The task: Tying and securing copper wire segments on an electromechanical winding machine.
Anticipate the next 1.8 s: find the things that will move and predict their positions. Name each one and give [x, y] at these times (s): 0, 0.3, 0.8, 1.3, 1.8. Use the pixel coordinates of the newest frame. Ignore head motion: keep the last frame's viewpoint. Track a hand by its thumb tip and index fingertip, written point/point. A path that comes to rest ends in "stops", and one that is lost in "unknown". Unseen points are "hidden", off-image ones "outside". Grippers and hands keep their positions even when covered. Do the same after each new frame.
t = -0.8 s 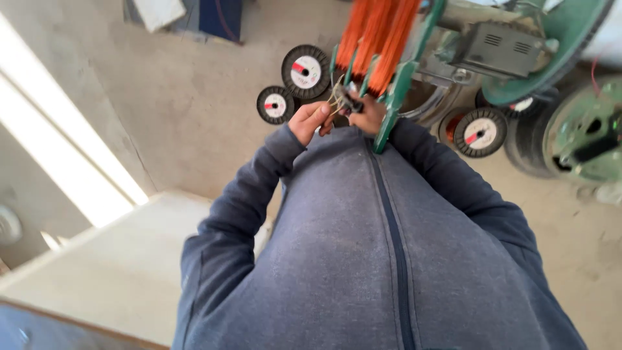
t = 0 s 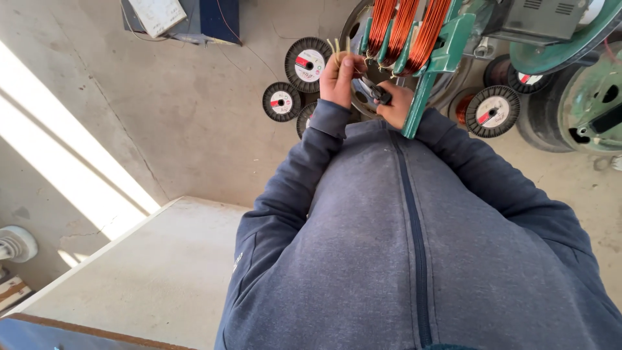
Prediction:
black-handled cutting pliers: [372, 92] [376, 93] [388, 84] [381, 79] [380, 79]
left hand: [348, 59]/[357, 58] [345, 63]/[347, 56] [367, 72]/[357, 67] [371, 76]/[362, 71] [370, 78]/[362, 73]
right hand: [378, 106]/[376, 91] [381, 106]/[378, 88] [386, 102]/[380, 80] [372, 101]/[367, 82] [372, 100]/[366, 79]

